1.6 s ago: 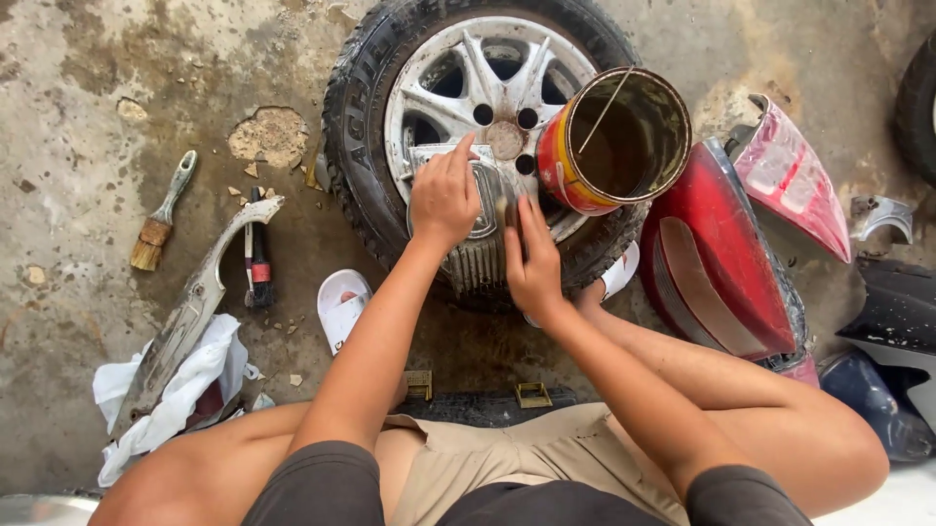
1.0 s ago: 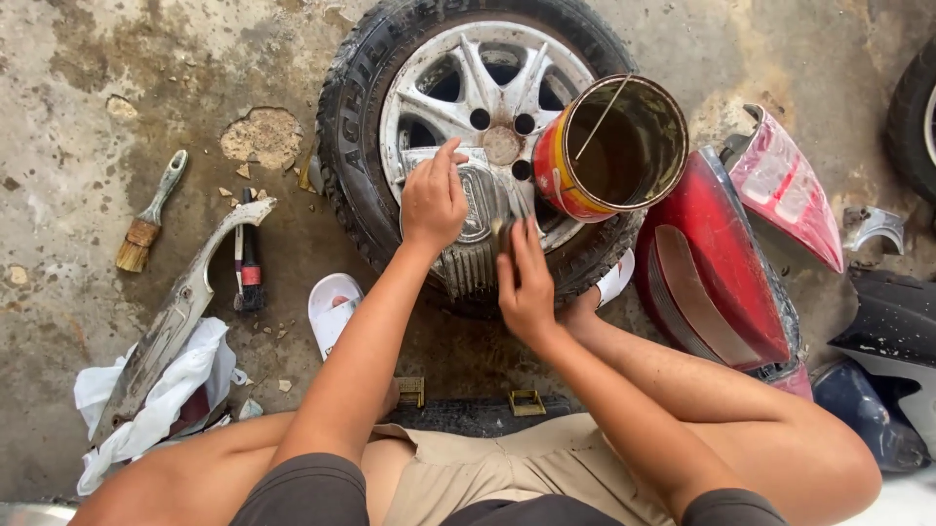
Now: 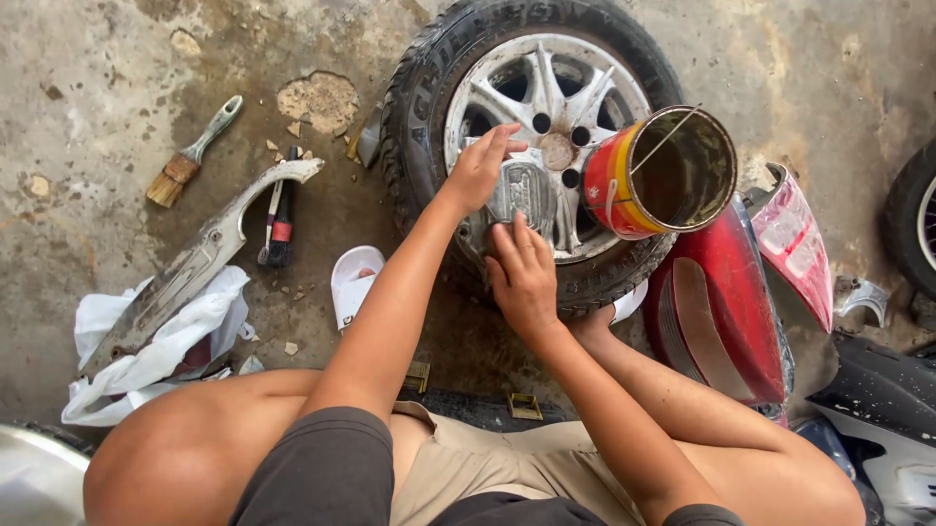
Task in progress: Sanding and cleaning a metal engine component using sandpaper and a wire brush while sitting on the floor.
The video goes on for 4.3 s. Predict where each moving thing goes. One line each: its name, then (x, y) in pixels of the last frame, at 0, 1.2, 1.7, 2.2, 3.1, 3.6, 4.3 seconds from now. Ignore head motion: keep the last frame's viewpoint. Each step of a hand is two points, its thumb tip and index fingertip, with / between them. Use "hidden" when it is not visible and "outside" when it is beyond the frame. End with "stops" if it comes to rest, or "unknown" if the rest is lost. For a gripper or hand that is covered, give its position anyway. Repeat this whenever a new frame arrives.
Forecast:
silver finned metal engine cover: (512, 202) (520, 210) (519, 211) (525, 225) (510, 248) (536, 231) (536, 235)
wooden wire scrub brush: (500, 237) (506, 301) (507, 296) (550, 310) (621, 319) (598, 272) (618, 251)
left hand: (504, 129)/(522, 127) (518, 136)/(527, 128) (526, 144)/(528, 128) (526, 272)/(551, 199) (547, 226)/(492, 196) (587, 215)/(529, 175) (528, 244)/(534, 219)
right hand: (487, 252)/(494, 224) (495, 317)/(510, 293) (505, 316)/(509, 288) (544, 325)/(552, 299) (630, 305)/(642, 283) (576, 277)/(600, 256) (604, 266)/(623, 234)

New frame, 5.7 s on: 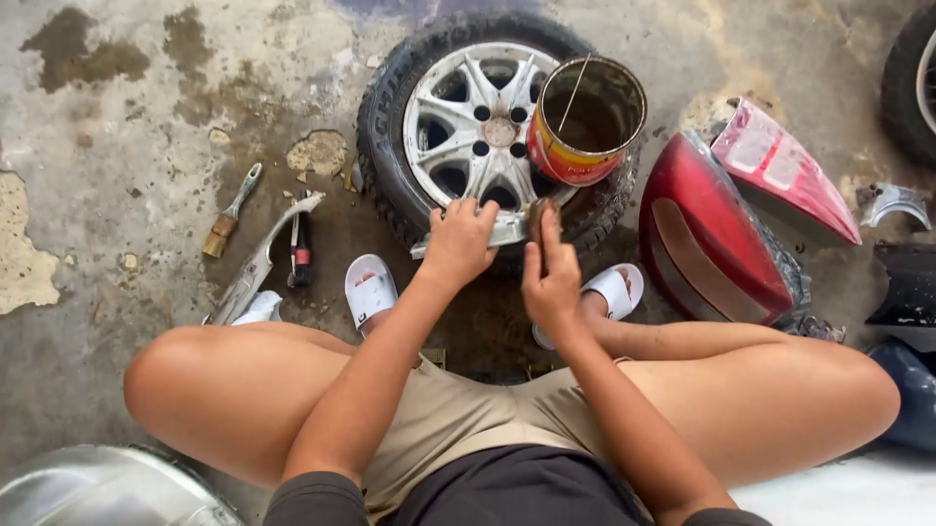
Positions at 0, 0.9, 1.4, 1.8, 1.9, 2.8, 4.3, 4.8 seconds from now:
silver finned metal engine cover: (494, 231) (480, 224) (484, 230) (510, 213) (492, 218) (486, 235) (492, 247) (487, 244)
wooden wire scrub brush: (543, 226) (529, 213) (531, 228) (473, 225) (507, 218) (531, 249) (519, 215) (517, 210)
left hand: (494, 240)/(490, 212) (466, 248)/(452, 199) (473, 255)/(459, 205) (466, 259)/(467, 203) (468, 254)/(468, 201) (450, 251)/(465, 176) (489, 220)/(470, 181) (483, 225)/(463, 184)
right hand: (525, 248)/(542, 212) (517, 235)/(528, 196) (521, 251)/(531, 212) (469, 260)/(468, 219) (500, 247)/(503, 202) (532, 285)/(522, 237) (522, 239)/(522, 198) (501, 226)/(522, 208)

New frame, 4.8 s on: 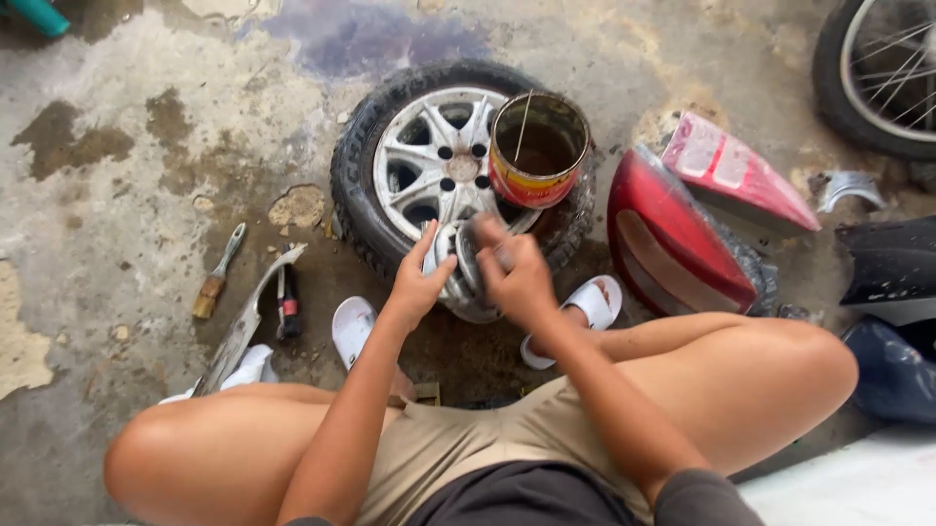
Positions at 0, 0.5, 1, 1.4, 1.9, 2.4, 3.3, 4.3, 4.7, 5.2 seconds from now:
wooden wire scrub brush: (488, 237) (512, 251) (509, 262) (524, 264) (515, 266) (486, 271) (507, 258) (495, 261) (519, 263) (515, 282)
left hand: (456, 254)/(435, 217) (451, 262)/(429, 226) (442, 259)/(403, 230) (444, 260)/(406, 251) (432, 280)/(397, 276) (442, 289)/(401, 290) (447, 286)/(400, 294) (446, 281)/(398, 277) stops
right hand: (474, 253)/(494, 234) (506, 263)/(514, 242) (505, 280)/(513, 256) (516, 279)/(528, 266) (507, 284)/(509, 255) (483, 293)/(480, 261) (503, 278)/(504, 249) (493, 282)/(495, 250) (512, 282)/(517, 251) (506, 307)/(511, 270)

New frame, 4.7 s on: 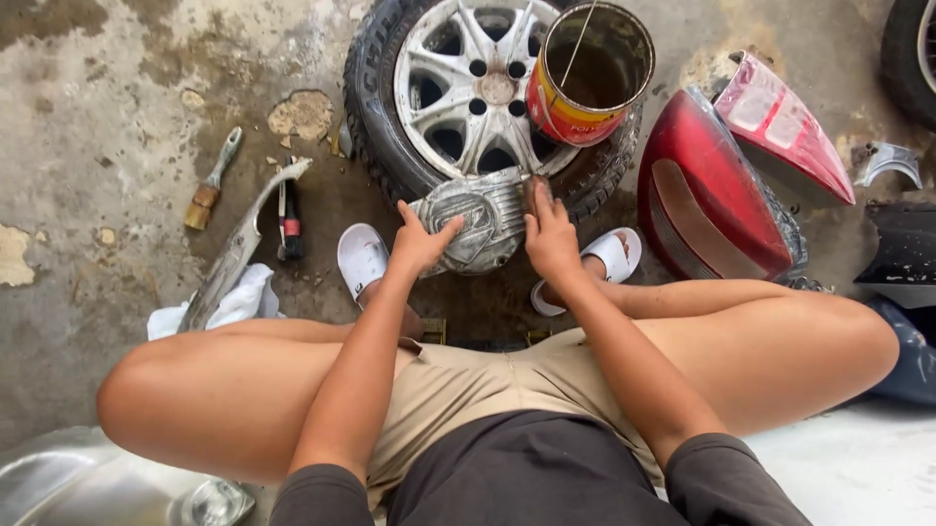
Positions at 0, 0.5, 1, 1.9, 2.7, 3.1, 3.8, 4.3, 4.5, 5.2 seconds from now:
silver finned metal engine cover: (474, 221) (471, 217) (472, 215) (466, 218) (480, 222) (480, 225) (463, 243) stops
wooden wire scrub brush: (537, 197) (531, 218) (514, 233) (498, 194) (545, 173) (542, 194) (494, 148) (505, 148) (497, 141) (491, 131)
left hand: (453, 215)/(402, 207) (454, 211)/(402, 202) (463, 215)/(403, 199) (458, 213)/(400, 203) (462, 224)/(407, 208) (491, 212)/(456, 183) (497, 221)/(494, 195) (497, 222)/(492, 198) (495, 218)/(488, 192) (502, 222)/(495, 200)
right hand: (527, 218)/(537, 184) (519, 245)/(529, 204) (500, 260)/(509, 216) (495, 224)/(493, 184) (539, 196)/(547, 161) (532, 217)/(545, 180) (492, 170)/(492, 136) (501, 170)/(504, 140) (499, 166)/(498, 136) (492, 153)/(495, 121)

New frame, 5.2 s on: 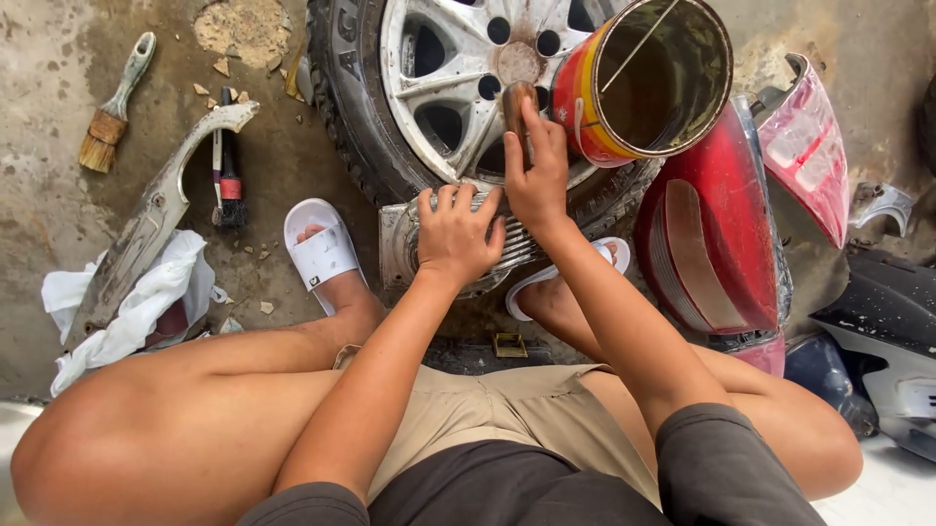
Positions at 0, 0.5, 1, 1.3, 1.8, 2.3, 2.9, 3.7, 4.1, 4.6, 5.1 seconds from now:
wooden wire scrub brush: (519, 114) (543, 226) (512, 112) (531, 175) (557, 166) (561, 170) (585, 174) stops
folded dark red sandpaper: hidden hidden hidden hidden hidden hidden hidden (683, 67) (647, 116) (542, 231) (525, 204)
right hand: (510, 136)/(524, 98) (531, 247)/(548, 215) (509, 130)/(516, 94) (524, 197)/(530, 162) (554, 188)/(558, 154) (558, 205)/(562, 162) (651, 114)/(647, 102) (682, 80)/(677, 63) (670, 137)/(650, 129) (549, 215)/(543, 214) (536, 185)/(534, 198)

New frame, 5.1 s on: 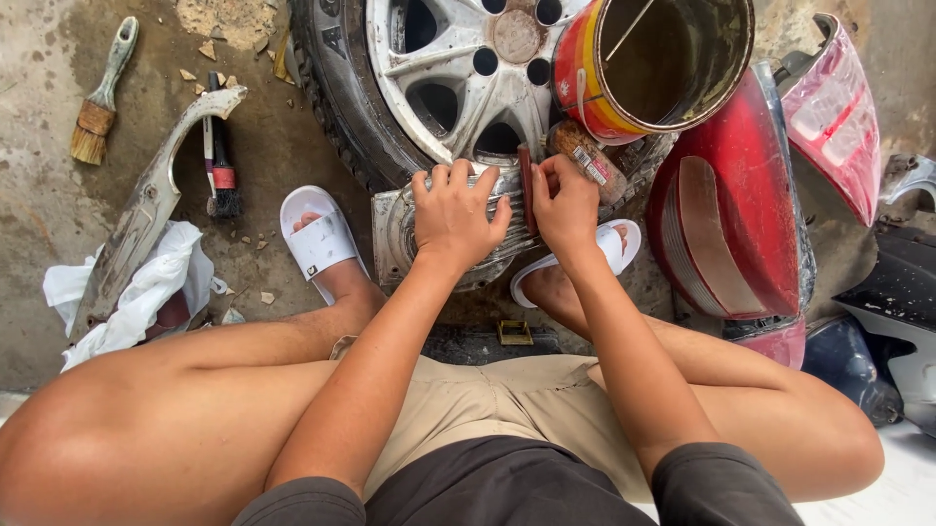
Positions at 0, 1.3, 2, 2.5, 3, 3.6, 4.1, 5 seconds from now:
silver finned metal engine cover: (450, 225) (449, 225) (452, 220) (455, 218) (459, 220) (449, 203) (438, 143) (448, 171)
folded dark red sandpaper: (526, 187) (526, 179) (567, 194) (548, 169) (553, 184) (546, 176) (505, 220) (483, 120)
left hand: (501, 198)/(492, 172) (498, 197)/(492, 171) (500, 196)/(493, 165) (505, 196)/(496, 163) (507, 200)/(496, 166) (510, 193)/(512, 163) (496, 185)/(509, 169) (444, 96)/(444, 80)
right hand: (538, 166)/(536, 180) (540, 164)/(532, 165) (578, 178)/(570, 182) (547, 175)/(564, 162) (556, 199)/(555, 184) (548, 189)/(547, 179) (517, 212)/(519, 209) (482, 134)/(481, 118)

